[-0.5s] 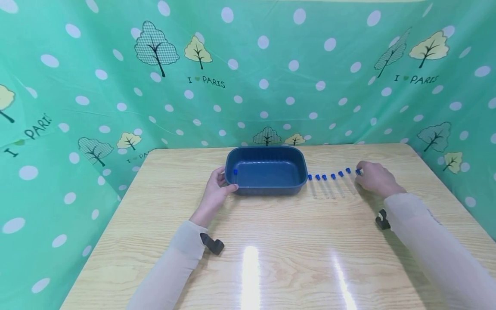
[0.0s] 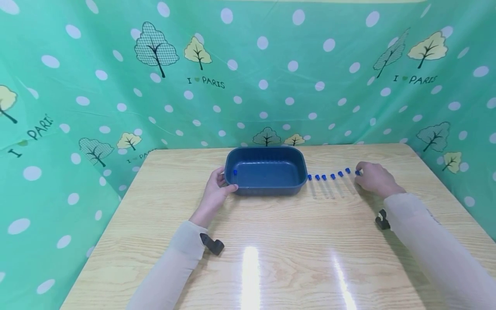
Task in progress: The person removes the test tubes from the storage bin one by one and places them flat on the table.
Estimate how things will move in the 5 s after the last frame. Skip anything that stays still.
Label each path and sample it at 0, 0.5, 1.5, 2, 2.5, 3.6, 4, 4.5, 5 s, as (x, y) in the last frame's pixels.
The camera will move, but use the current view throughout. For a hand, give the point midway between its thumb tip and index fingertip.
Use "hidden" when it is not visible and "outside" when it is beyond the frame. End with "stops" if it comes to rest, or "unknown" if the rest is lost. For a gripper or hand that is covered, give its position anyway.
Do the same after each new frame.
right hand: (358, 173) (359, 172) (359, 168) (347, 159) (331, 152) (285, 152) (271, 155) (255, 160) (244, 166)

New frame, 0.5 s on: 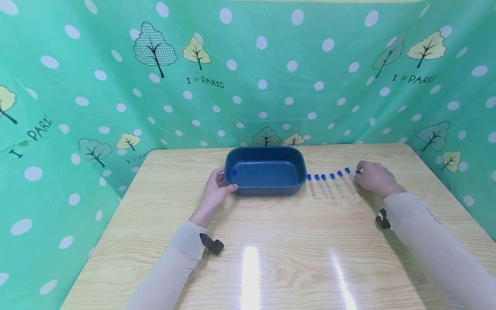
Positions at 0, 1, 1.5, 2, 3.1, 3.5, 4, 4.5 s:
right hand: (359, 172) (359, 167) (346, 159) (330, 152) (284, 152) (271, 155) (255, 160) (243, 165)

